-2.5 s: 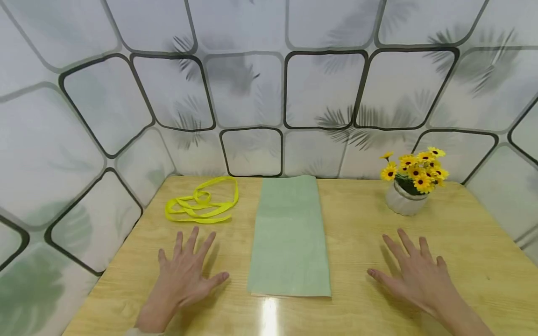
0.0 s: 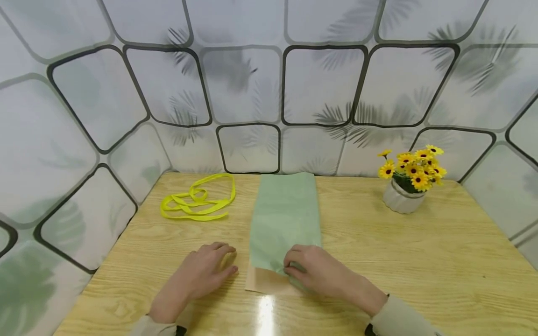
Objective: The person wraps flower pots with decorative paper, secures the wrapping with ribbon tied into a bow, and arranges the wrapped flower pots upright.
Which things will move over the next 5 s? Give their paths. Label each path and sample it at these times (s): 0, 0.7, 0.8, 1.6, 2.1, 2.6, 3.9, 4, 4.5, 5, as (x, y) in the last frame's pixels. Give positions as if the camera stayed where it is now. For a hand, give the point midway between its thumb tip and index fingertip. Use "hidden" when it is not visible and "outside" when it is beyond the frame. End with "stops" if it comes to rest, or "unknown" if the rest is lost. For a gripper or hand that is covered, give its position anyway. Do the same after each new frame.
green and tan wrapping paper: (286, 229) (288, 234) (289, 234) (314, 229) (312, 230) (312, 232) (313, 236) stops
left hand: (237, 260) (254, 274) (254, 274) (251, 275) (246, 277) (242, 276) (251, 273) (252, 273) (255, 274) (258, 272)
right hand: (285, 272) (310, 261) (314, 259) (352, 250) (359, 252) (392, 236) (387, 273) (386, 272) (385, 258) (414, 208)

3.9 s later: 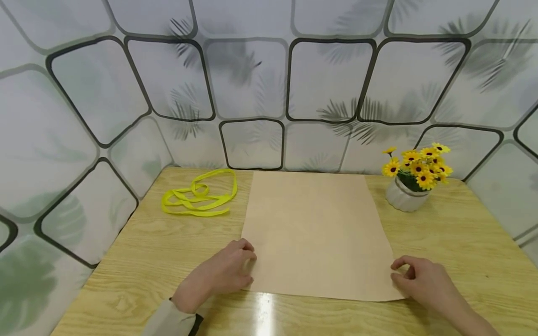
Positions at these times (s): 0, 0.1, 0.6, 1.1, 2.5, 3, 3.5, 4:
right hand: (389, 272) (389, 271) (387, 256) (418, 207) (415, 187) (405, 189) stops

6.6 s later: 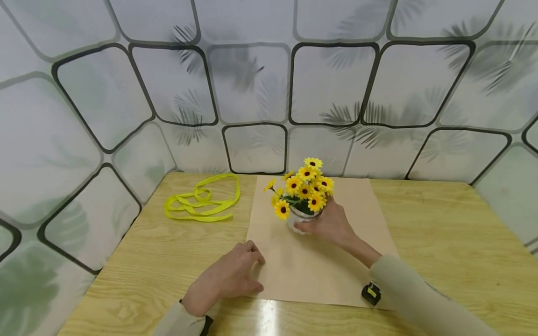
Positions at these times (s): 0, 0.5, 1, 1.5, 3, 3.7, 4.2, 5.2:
white pot of yellow flowers: (303, 199) (291, 194) (287, 193) (288, 193) (283, 189) (271, 190) (271, 189) (269, 195)
left hand: (263, 278) (263, 277) (263, 277) (273, 248) (282, 202) (275, 199) (272, 196) (282, 196)
right hand: (303, 208) (293, 202) (288, 201) (300, 204) (317, 210) (296, 197) stops

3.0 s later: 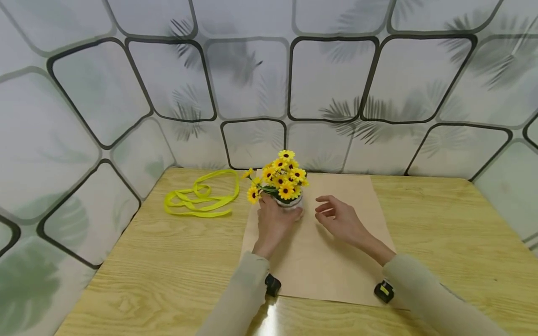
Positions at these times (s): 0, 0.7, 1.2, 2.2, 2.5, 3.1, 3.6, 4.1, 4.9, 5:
white pot of yellow flowers: (282, 186) (270, 186) (270, 185) (268, 192) (265, 193) (262, 200) (259, 204) (253, 210) (264, 209) (266, 209)
left hand: (281, 199) (274, 196) (271, 192) (281, 192) (277, 192) (278, 198) (277, 205) (273, 217) (268, 210) (269, 208)
right hand: (316, 207) (294, 193) (295, 193) (297, 191) (293, 191) (290, 195) (287, 197) (278, 201) (276, 207) (276, 207)

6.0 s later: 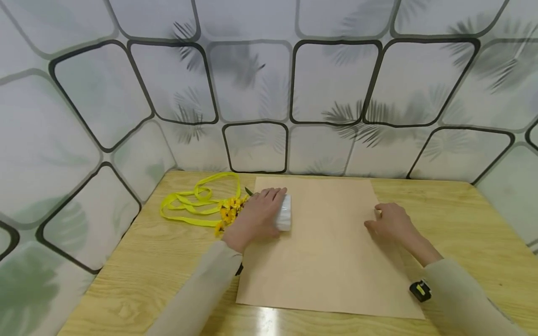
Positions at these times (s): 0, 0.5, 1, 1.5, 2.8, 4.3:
green and tan wrapping paper: (319, 241) (319, 241) (319, 242) (320, 240) (325, 232) (301, 236)
white pot of yellow flowers: (254, 213) (257, 212) (267, 213) (268, 215) (270, 213) (274, 211)
right hand: (370, 217) (372, 225) (380, 227) (378, 219) (367, 185) (308, 164)

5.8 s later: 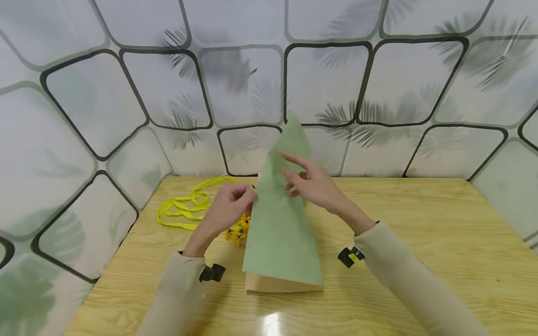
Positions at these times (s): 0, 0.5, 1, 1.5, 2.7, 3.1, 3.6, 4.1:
green and tan wrapping paper: (282, 219) (277, 218) (274, 220) (270, 224) (274, 226) stops
left hand: (255, 201) (246, 212) (258, 231) (252, 237) (259, 221) (287, 236) (293, 231) (300, 258)
right hand: (280, 164) (302, 174) (300, 178) (302, 181) (290, 201) (289, 201) (292, 201) (289, 205)

